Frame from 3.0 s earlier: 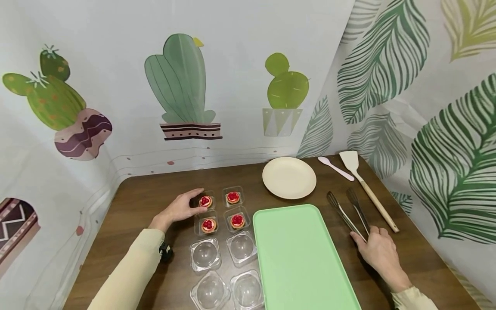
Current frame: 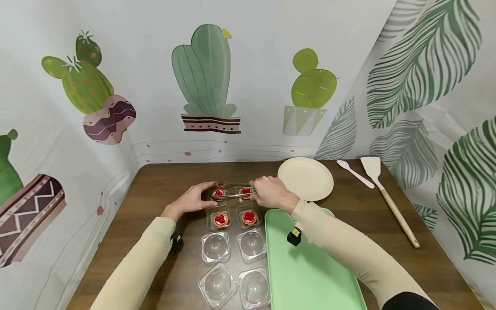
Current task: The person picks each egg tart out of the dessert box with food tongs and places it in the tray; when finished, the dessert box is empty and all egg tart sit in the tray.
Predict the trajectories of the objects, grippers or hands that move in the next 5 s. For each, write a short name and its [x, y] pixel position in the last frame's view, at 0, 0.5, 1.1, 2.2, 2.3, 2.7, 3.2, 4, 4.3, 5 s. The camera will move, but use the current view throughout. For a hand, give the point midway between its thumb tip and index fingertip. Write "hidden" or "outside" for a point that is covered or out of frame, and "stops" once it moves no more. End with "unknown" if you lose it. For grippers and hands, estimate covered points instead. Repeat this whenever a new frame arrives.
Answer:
green translucent food tongs: [236, 191] [235, 191] [233, 191] [233, 191] [233, 191] [234, 189] [237, 186] [240, 182] [244, 182] [260, 186]
egg tart with red topping: [219, 194] [219, 194] [219, 194] [220, 194] [220, 193] [220, 192] [221, 188] [221, 182] [223, 181] [238, 185]
right hand: [252, 193] [250, 193] [251, 194] [252, 192] [252, 192] [252, 191] [252, 189] [254, 185] [260, 184] [279, 193]

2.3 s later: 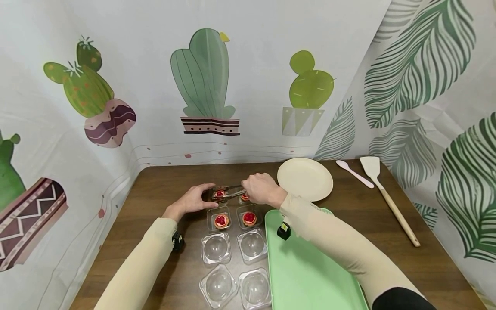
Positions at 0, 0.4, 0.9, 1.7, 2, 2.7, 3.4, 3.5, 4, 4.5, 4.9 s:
green translucent food tongs: [233, 192] [234, 190] [236, 188] [240, 183] [243, 183] [259, 187] [287, 208] [290, 211] [305, 223] [305, 227] [305, 228]
egg tart with red topping: [220, 195] [220, 193] [221, 189] [220, 184] [223, 182] [237, 186] [264, 205] [267, 208] [281, 220] [282, 226] [282, 227]
right hand: [252, 193] [251, 192] [252, 190] [254, 186] [259, 185] [278, 194] [306, 215] [309, 217] [321, 231] stops

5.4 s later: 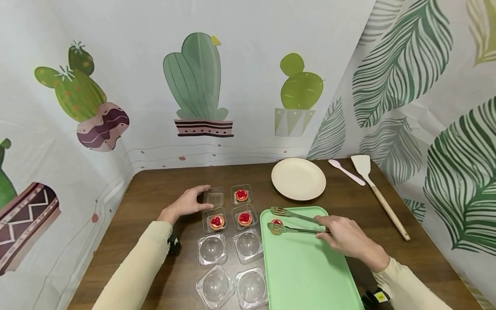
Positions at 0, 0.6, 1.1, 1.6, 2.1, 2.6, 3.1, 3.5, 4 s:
green translucent food tongs: [299, 223] [294, 203] [279, 193] [265, 190] [260, 189] [259, 191] stops
left hand: [212, 196] [216, 192] [226, 189] [232, 191] unknown
right hand: [316, 229] [310, 209] [293, 197] [280, 193] [277, 194] [276, 195] stops

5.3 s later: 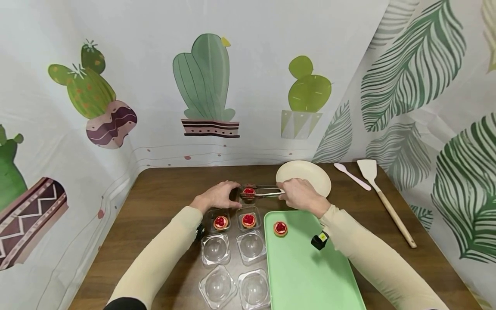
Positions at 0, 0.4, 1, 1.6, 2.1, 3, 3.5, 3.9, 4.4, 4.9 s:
green translucent food tongs: [264, 191] [269, 188] [283, 186] [305, 197] [314, 213] [318, 226] [318, 228] [318, 228] [315, 220] [302, 215]
egg tart with red topping: [249, 192] [253, 188] [263, 185] [283, 193] [293, 209] [298, 223] [297, 229] stops
right hand: [283, 195] [286, 192] [298, 191] [321, 203] [332, 217] [337, 231] [337, 234] [337, 234] [334, 226] [319, 219]

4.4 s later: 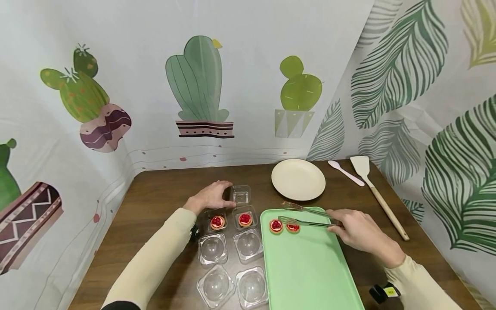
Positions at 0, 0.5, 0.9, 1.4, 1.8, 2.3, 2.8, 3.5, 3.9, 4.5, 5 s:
green translucent food tongs: [309, 217] [297, 212] [286, 210] [273, 210] [267, 212] stops
left hand: [235, 195] [234, 196] [235, 203] [238, 213] [239, 216] stops
right hand: [328, 222] [313, 215] [301, 212] [291, 212] [285, 213] [281, 213] [279, 215] [281, 215] [279, 214] [281, 215] [284, 217]

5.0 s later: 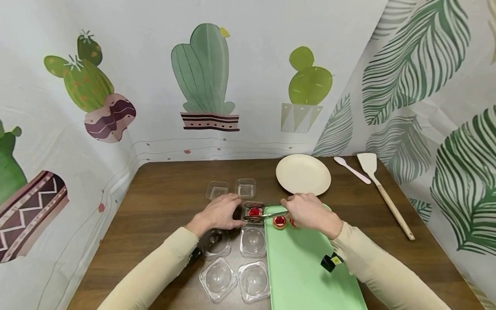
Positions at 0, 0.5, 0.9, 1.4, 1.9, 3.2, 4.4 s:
green translucent food tongs: [269, 210] [271, 207] [276, 208] [279, 212] [275, 212] [272, 212] [290, 202]
egg tart with red topping: [255, 213] [258, 221] [254, 219] [254, 219] [254, 219] [255, 215] [265, 203]
right hand: [289, 213] [289, 209] [296, 210] [301, 212] [298, 213] [294, 213] [306, 203]

